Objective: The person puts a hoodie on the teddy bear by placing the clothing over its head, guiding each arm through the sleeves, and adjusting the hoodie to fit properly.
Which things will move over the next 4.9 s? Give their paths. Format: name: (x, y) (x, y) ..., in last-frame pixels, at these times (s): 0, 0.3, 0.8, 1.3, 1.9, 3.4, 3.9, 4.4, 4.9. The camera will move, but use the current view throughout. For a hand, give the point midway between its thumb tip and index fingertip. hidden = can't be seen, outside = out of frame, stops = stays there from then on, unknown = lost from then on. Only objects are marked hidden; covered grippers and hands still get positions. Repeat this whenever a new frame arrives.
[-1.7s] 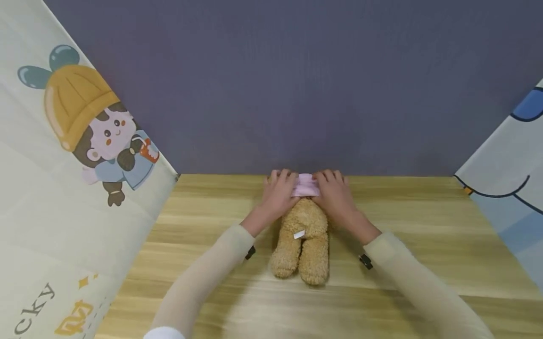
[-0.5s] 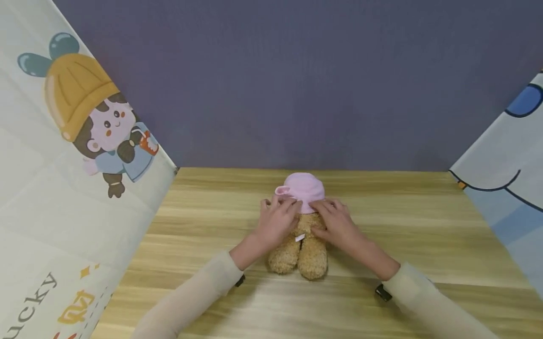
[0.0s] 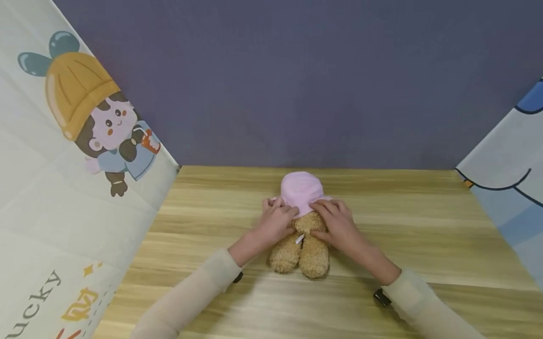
pink toy hoodie: (302, 191) (302, 190) (309, 188) (312, 190) (316, 194) (313, 186) (310, 186) (310, 188) (311, 195)
left hand: (298, 225) (294, 219) (311, 208) (307, 211) (322, 223) (301, 204) (305, 210) (304, 212) (302, 220)
right hand: (314, 220) (328, 209) (329, 197) (330, 193) (339, 200) (327, 206) (324, 208) (322, 212) (328, 223)

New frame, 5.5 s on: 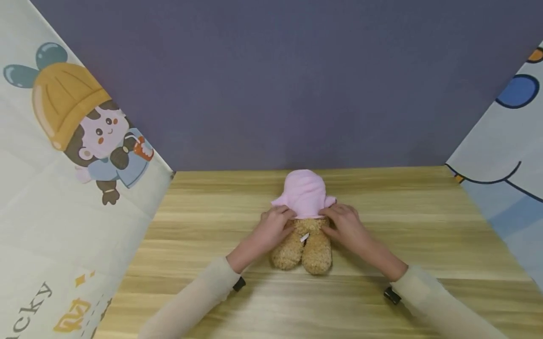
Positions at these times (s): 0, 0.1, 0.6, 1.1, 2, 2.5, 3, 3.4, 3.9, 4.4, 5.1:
left hand: (298, 223) (298, 221) (304, 214) (303, 228) (311, 219) (311, 222) (315, 218) (311, 221) (311, 223) (308, 175) (308, 186)
right hand: (324, 222) (323, 221) (327, 212) (325, 227) (337, 200) (339, 199) unknown

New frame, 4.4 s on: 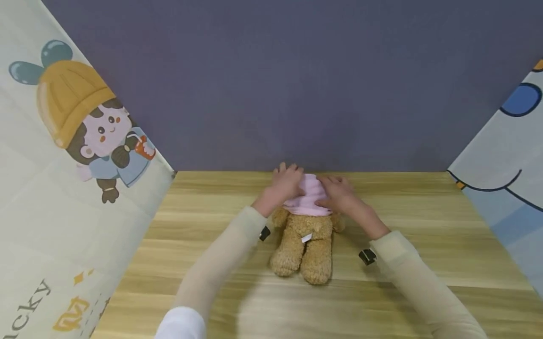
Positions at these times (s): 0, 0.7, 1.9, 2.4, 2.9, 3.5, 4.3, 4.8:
brown teddy bear: (306, 226) (300, 237) (304, 237) (302, 240) (300, 246) (299, 248) (301, 243) (300, 236)
pink toy hoodie: (308, 196) (307, 208) (311, 213) (307, 216) (306, 223) (306, 228) (302, 219) (301, 208)
left hand: (309, 184) (308, 194) (317, 212) (302, 213) (306, 227) (303, 236) (294, 231) (292, 227)
right hand: (319, 189) (314, 203) (317, 208) (314, 212) (313, 222) (316, 237) (319, 233) (315, 231)

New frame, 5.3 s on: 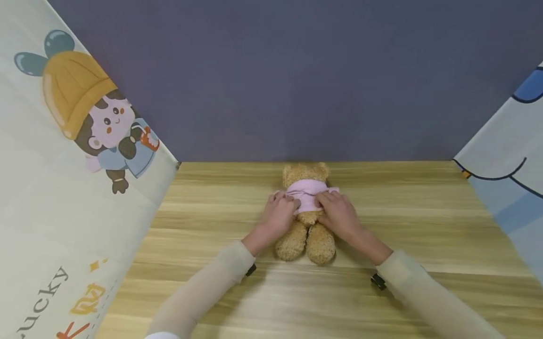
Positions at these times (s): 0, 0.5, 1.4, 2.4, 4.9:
left hand: (297, 211) (300, 204) (301, 217) (308, 171) (306, 175)
right hand: (321, 213) (321, 201) (320, 209) (325, 222) (323, 208)

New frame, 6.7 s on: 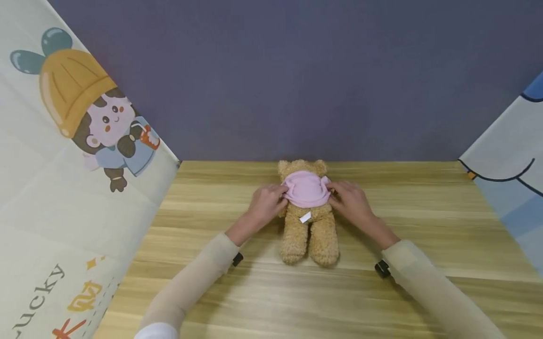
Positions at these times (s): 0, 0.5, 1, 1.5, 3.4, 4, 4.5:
brown teddy bear: (307, 213) (310, 220) (310, 227) (308, 234) (314, 228) (310, 236) (310, 235)
pink toy hoodie: (306, 189) (305, 193) (306, 203) (303, 211) (318, 204) (310, 212) (308, 209)
left hand: (290, 195) (288, 198) (283, 217) (286, 232) (310, 228) (312, 234) (277, 224)
right hand: (330, 192) (329, 197) (338, 206) (328, 226) (347, 213) (325, 236) (335, 228)

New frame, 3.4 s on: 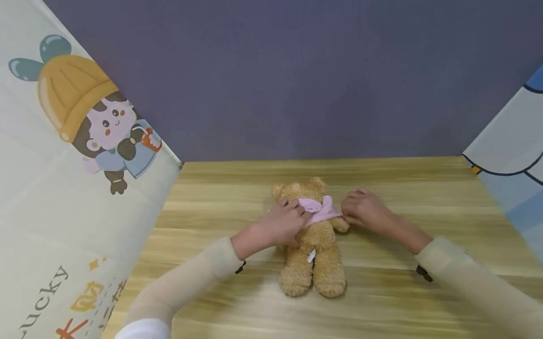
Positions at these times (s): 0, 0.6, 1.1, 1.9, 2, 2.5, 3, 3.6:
brown teddy bear: (311, 235) (306, 244) (305, 243) (309, 220) (311, 219) (324, 214) (326, 215) (329, 213)
pink toy hoodie: (316, 210) (307, 219) (303, 216) (314, 193) (313, 194) (317, 192) (323, 193) (327, 195)
left hand: (307, 235) (308, 241) (272, 229) (298, 201) (294, 207) (295, 205) (307, 206) (309, 208)
right hand: (345, 221) (321, 243) (331, 237) (339, 217) (346, 204) (348, 205) (344, 208) (347, 212)

